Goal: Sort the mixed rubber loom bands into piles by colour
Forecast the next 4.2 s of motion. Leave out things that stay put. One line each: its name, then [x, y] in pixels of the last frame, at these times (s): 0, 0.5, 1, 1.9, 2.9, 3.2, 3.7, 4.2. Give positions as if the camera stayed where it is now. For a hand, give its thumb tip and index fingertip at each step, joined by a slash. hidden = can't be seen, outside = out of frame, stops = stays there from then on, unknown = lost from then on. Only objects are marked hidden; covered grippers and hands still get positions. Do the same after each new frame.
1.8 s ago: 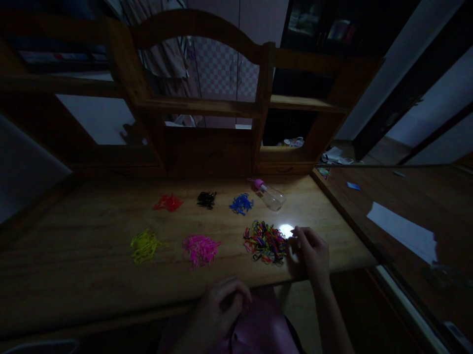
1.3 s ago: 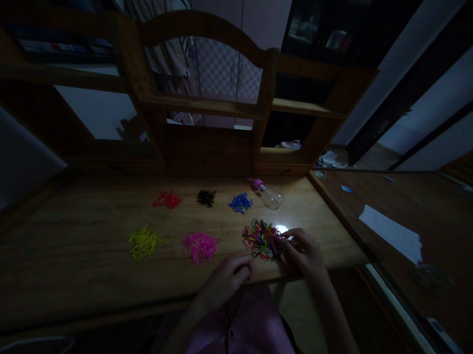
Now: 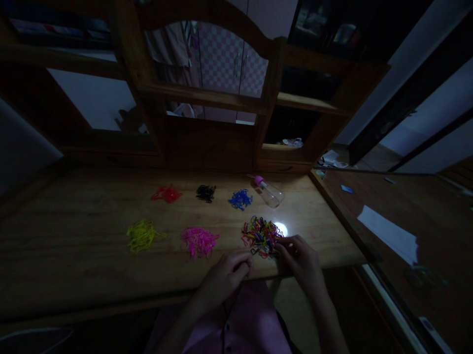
small bunch of black loom bands: hidden hidden hidden [271, 242] [264, 250] [262, 252] [262, 249] hidden
left hand: [249, 265]/[247, 276] [249, 265]/[248, 275] [248, 265]/[248, 276] [275, 249]/[274, 251] [261, 247]/[275, 254] [260, 256]/[268, 251] [265, 255]/[267, 243] [266, 255]/[265, 253]
right hand: [281, 245]/[279, 244] [285, 242]/[282, 243] [288, 239]/[287, 238] [280, 243]/[277, 241] [271, 259]/[268, 257] [272, 255]/[265, 252] [273, 259]/[264, 248] [273, 263]/[268, 258]

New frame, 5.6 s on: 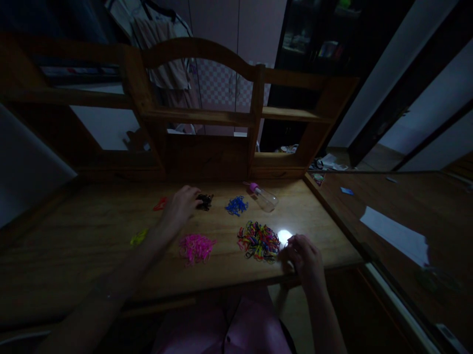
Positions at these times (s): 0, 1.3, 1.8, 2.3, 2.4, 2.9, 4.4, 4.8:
left hand: [201, 200]/[202, 194] [242, 262]/[245, 274] [243, 262]/[245, 275] [243, 262]/[245, 275] [243, 262]/[245, 275] [243, 264]/[245, 277] [245, 266]/[244, 281] [245, 265]/[243, 281]
right hand: [294, 240]/[290, 244] [280, 235]/[278, 236] [281, 238]/[277, 239] [279, 239]/[278, 239] [277, 246]/[274, 246] [272, 258]/[266, 257] [268, 254]/[264, 252] [279, 245]/[274, 244]

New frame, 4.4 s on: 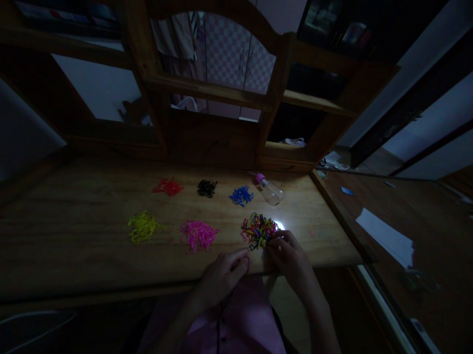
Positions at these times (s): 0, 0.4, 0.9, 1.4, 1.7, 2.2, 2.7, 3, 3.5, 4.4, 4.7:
small bunch of black loom bands: hidden hidden hidden hidden hidden [280, 243] [264, 249] [261, 250] [258, 251] [224, 231] [219, 226]
left hand: [250, 259]/[247, 274] [250, 259]/[247, 274] [250, 259]/[247, 274] [250, 259]/[247, 275] [249, 252]/[250, 248] [249, 246]/[253, 248] [254, 242]/[254, 235] [263, 251]/[270, 245] [255, 246]/[267, 241] [224, 237]/[224, 226] [216, 234]/[226, 223]
right hand: [271, 248]/[268, 246] [285, 240]/[279, 239] [276, 244]/[271, 240] [284, 240]/[275, 229] [282, 243]/[276, 237] [285, 247]/[284, 246] [269, 251]/[266, 247] [269, 251]/[265, 245] [269, 253]/[266, 252] [292, 235]/[289, 234] [298, 236]/[293, 233]

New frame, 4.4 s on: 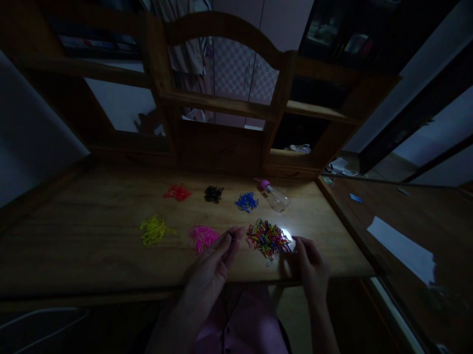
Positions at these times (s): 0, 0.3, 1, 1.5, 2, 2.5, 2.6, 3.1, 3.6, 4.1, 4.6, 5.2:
small bunch of black loom bands: [230, 237] [225, 232] [220, 226] [213, 221] hidden hidden hidden hidden hidden hidden hidden hidden
left hand: [230, 243]/[231, 232] [222, 240]/[232, 229] [216, 246]/[231, 227] [200, 222]/[209, 207] [200, 179]/[210, 180] [256, 231]/[258, 229] [258, 227]/[263, 226] [267, 230]/[269, 229] [266, 227]/[265, 225] [267, 222]/[266, 222] [272, 225]/[270, 224] [275, 226]/[273, 224]
right hand: [298, 243]/[295, 241] [304, 244]/[300, 241] [303, 245]/[301, 239] [304, 244]/[302, 239] [304, 244]/[301, 238] [303, 244]/[301, 239] [303, 244]/[300, 239] [303, 244]/[300, 239] [303, 244]/[300, 239] [303, 244]/[299, 239] [301, 240]/[297, 235] [281, 229]/[277, 227]

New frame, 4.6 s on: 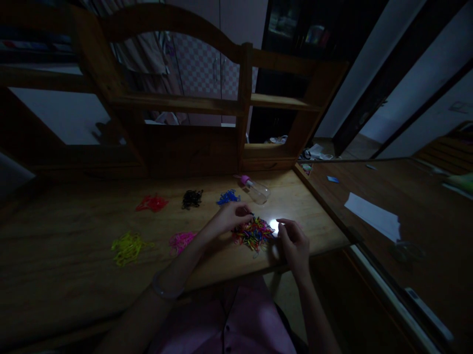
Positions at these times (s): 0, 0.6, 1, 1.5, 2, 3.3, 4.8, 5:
blue loom band: hidden hidden [257, 217] [260, 213] [275, 214] hidden hidden hidden
left hand: [254, 217]/[252, 217] [257, 218]/[255, 216] [256, 214]/[257, 217] [257, 217]/[259, 217] [257, 215]/[261, 215] [236, 229]/[240, 227] [247, 223]/[248, 222] [248, 226]/[249, 223]
right hand: [282, 226]/[278, 222] [261, 219]/[258, 218] [262, 219]/[259, 218] [267, 217]/[265, 216] [281, 215]/[281, 215] [276, 217]/[276, 219] [258, 228]/[257, 222] [255, 231]/[253, 223]

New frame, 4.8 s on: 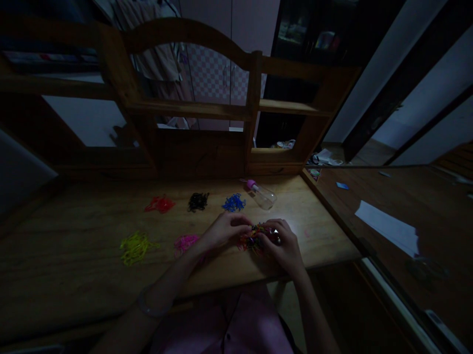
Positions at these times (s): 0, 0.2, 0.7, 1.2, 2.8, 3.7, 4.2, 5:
dark loom band: [253, 228] [255, 232] [254, 233] [235, 213] hidden hidden hidden hidden
left hand: [252, 229]/[253, 228] [253, 232]/[254, 230] [254, 233]/[253, 230] [229, 213]/[233, 213] unknown
right hand: [263, 235]/[262, 228] [260, 238]/[258, 230] [261, 238]/[258, 234] [263, 235]/[260, 233] [278, 225]/[273, 229] [278, 225]/[273, 227] [269, 230]/[267, 227] [264, 232]/[263, 232]

